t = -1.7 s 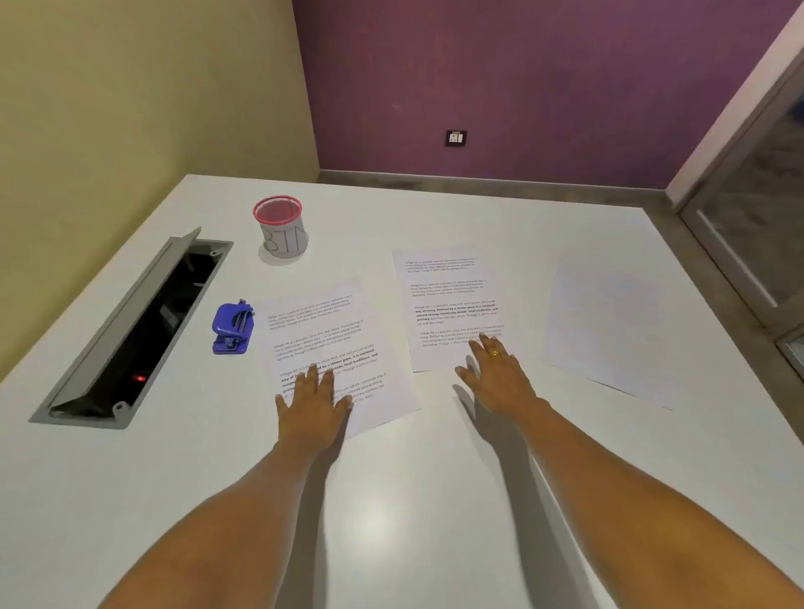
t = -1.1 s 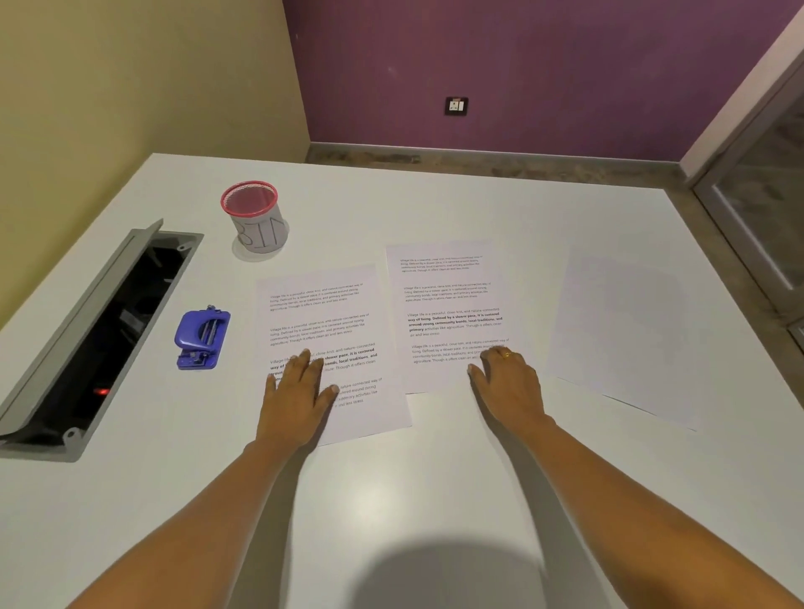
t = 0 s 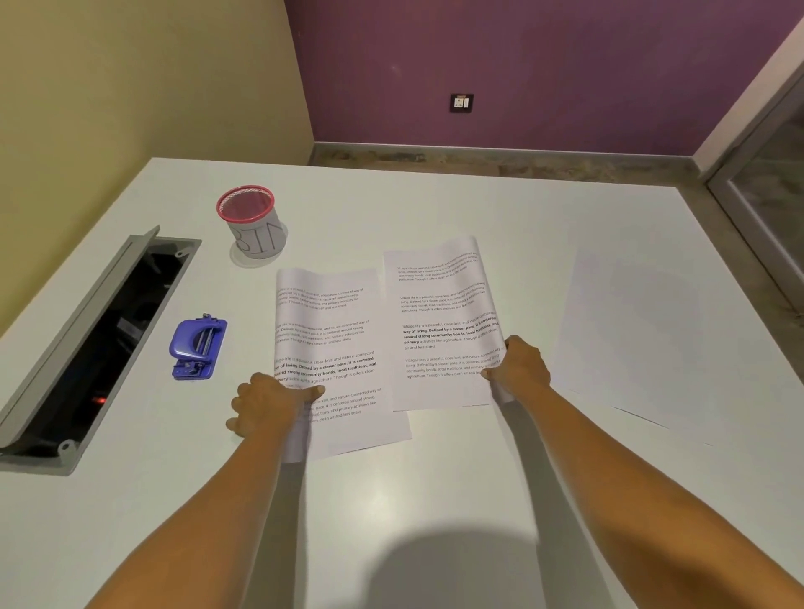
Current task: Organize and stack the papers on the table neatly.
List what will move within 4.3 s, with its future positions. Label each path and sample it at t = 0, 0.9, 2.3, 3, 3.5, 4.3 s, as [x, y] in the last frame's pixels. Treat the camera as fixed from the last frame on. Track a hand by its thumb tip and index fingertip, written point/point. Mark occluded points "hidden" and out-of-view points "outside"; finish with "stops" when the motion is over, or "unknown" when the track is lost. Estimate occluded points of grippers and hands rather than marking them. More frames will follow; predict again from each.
white printed paper sheet: [333, 355] [354, 401] hidden hidden hidden hidden
white printed paper sheet: [443, 321] [484, 369] [441, 413] [445, 411] [450, 411] [454, 416]
white printed paper sheet: [634, 339] [634, 339] [634, 339] [607, 370] [609, 370] [610, 322]
left hand: [324, 388]/[268, 391] [304, 439]/[305, 421] [373, 438]/[368, 402] [383, 438]/[372, 408] [387, 440]/[377, 409] [396, 448]/[388, 421]
right hand: [482, 374]/[504, 355] [568, 397]/[557, 363] [582, 425]/[582, 404] [681, 457]/[686, 442] [669, 461]/[722, 467] [709, 384]/[701, 371]

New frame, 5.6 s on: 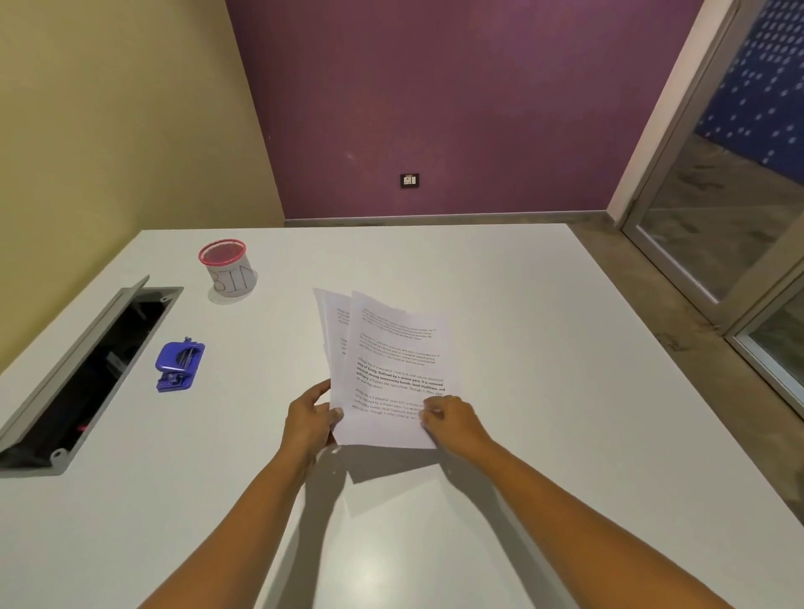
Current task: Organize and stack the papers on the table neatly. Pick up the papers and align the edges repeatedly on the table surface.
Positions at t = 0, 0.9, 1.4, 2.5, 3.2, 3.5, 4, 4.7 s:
white printed paper sheet: [342, 352] [311, 315] [266, 320] hidden hidden hidden hidden hidden
white printed paper sheet: [396, 374] [400, 347] [374, 346] [366, 345] [364, 323] stops
left hand: [339, 415]/[334, 382] [308, 370]/[303, 339] [301, 352]/[299, 333] [325, 351]/[322, 333] [308, 324]/[310, 316] [301, 323]/[299, 307] [298, 324]/[298, 308] [298, 332]/[303, 319]
right hand: [421, 412]/[424, 408] [443, 361]/[439, 344] [412, 364]/[413, 342] [399, 347]/[410, 331] [414, 328]/[417, 319] [418, 324]/[422, 308] [422, 316]/[426, 304] [431, 326]/[429, 319]

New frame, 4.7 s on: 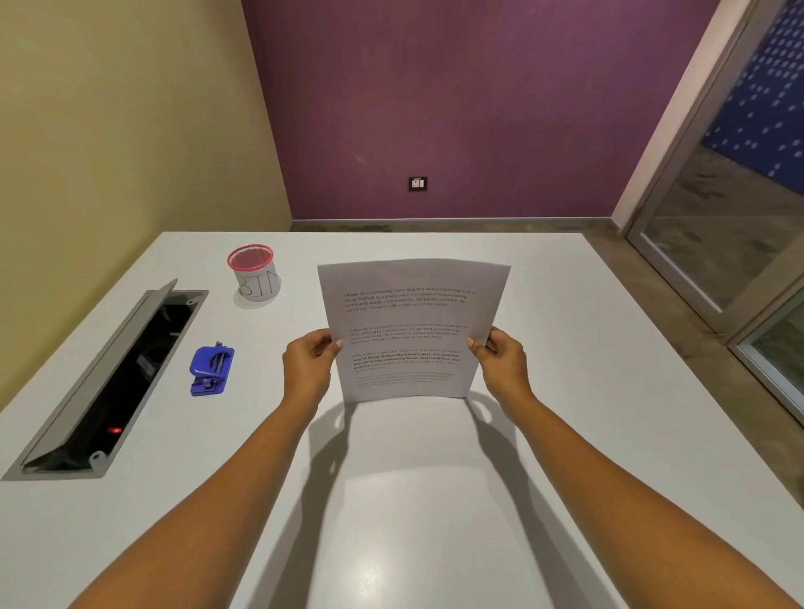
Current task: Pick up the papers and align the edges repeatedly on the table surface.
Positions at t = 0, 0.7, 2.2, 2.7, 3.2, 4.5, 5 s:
white printed paper sheet: [410, 335] [395, 340] [404, 342] [404, 342] [409, 342] [413, 342] [415, 353]
left hand: [340, 341]/[344, 329] [339, 338]/[346, 327] [322, 354]/[319, 334] [322, 346]/[319, 328] [322, 345]/[319, 330] [328, 354]/[328, 340] [332, 357]/[334, 347]
right hand: [469, 338]/[466, 330] [467, 373]/[485, 369] [488, 351]/[488, 338] [485, 343]/[489, 328] [486, 343]/[492, 326] [497, 345]/[496, 335] [495, 372]/[508, 378]

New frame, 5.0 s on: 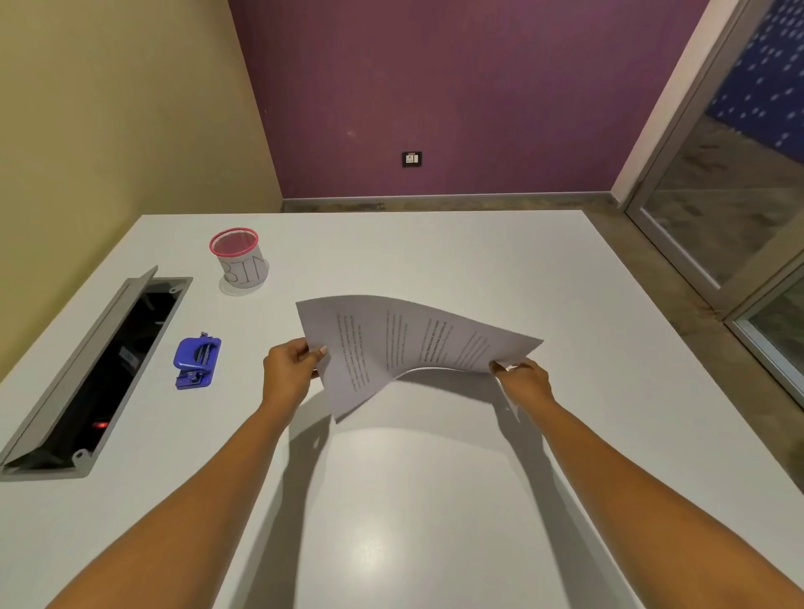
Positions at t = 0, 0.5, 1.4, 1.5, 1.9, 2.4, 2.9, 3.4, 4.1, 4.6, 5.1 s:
white printed paper sheet: [408, 342] [412, 312] [410, 333] [408, 325] [397, 284] [403, 319] [402, 321] [400, 324] [407, 323] [413, 323] [398, 319]
left hand: [321, 348]/[324, 337] [338, 341]/[344, 334] [338, 363]/[327, 341] [344, 359]/[334, 341] [329, 311]/[334, 296] [334, 319]/[341, 302] [341, 325]/[342, 306] [340, 322]/[340, 302] [339, 327]/[344, 310] [341, 329]/[341, 314] [330, 328]/[335, 319]
right hand: [492, 360]/[506, 366] [463, 363]/[465, 388] [464, 355]/[460, 341] [466, 343]/[462, 330] [461, 311]/[457, 305] [460, 322]/[459, 312] [459, 326]/[461, 315] [460, 322]/[463, 310] [469, 325]/[471, 316] [473, 323]/[477, 309] [459, 384]/[469, 390]

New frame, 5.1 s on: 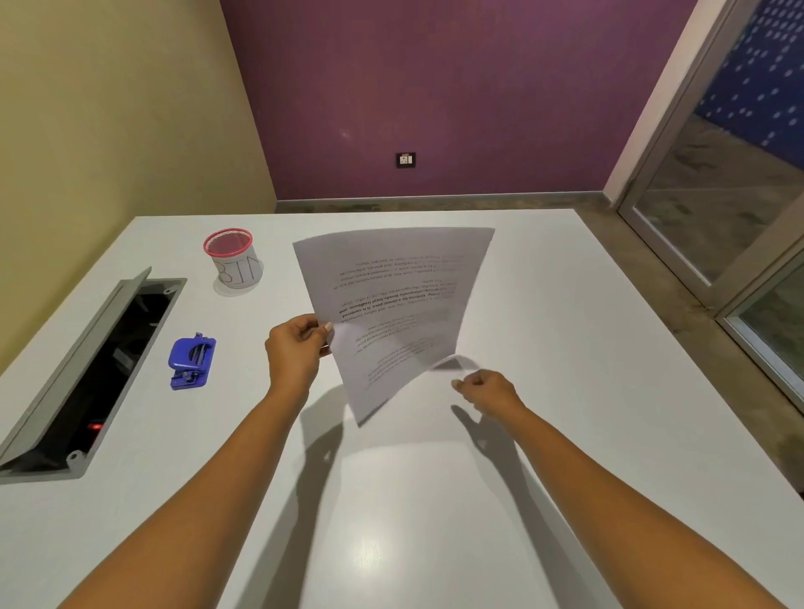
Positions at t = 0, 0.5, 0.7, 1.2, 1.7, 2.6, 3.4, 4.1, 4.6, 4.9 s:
white printed paper sheet: [392, 316] [373, 296] [383, 297] [389, 290] [384, 330] [393, 321] [392, 336] [388, 341] [358, 336] [343, 345]
left hand: [324, 326]/[329, 316] [326, 335]/[317, 346] [308, 341]/[290, 330] [292, 322]/[294, 304] [300, 329]/[298, 315] [301, 336]/[298, 318] [299, 339]/[300, 320] [299, 352]/[300, 343] [294, 365]/[292, 359] [288, 385]/[288, 381]
right hand: [453, 380]/[463, 387] [443, 360]/[441, 348] [459, 348]/[457, 333] [484, 310]/[482, 295] [479, 322]/[477, 318] [485, 321]/[485, 308] [487, 331]/[482, 328] [480, 366]/[497, 353] [420, 383]/[421, 414] [399, 379]/[396, 381]

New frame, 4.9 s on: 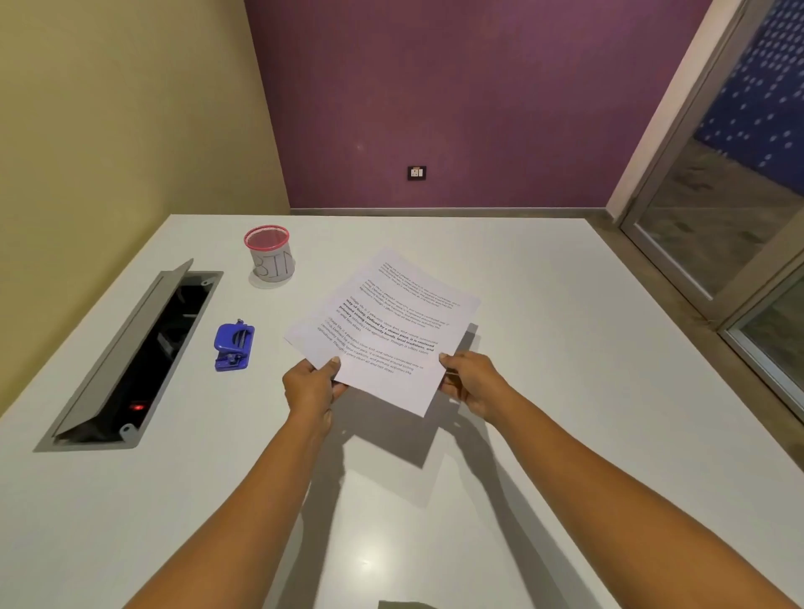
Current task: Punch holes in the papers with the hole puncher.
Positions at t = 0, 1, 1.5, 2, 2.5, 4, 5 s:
white printed paper sheet: [387, 328] [387, 314] [385, 313] [384, 311] [394, 312] [403, 336] [400, 347]
blue hole puncher: [234, 345] [233, 344] [236, 345] [285, 329] [308, 323] [341, 331] [346, 339]
left hand: [337, 362]/[335, 360] [220, 328]/[218, 342] [231, 331]/[221, 342] [275, 328]/[270, 332] [296, 322]/[295, 325] [334, 323]/[329, 328] [338, 328]/[333, 336]
right hand: [439, 360]/[434, 363] [438, 337]/[433, 326] [435, 335]/[429, 323] [440, 334]/[434, 320] [453, 334]/[448, 319] [458, 350]/[453, 342] [452, 355]/[445, 346]

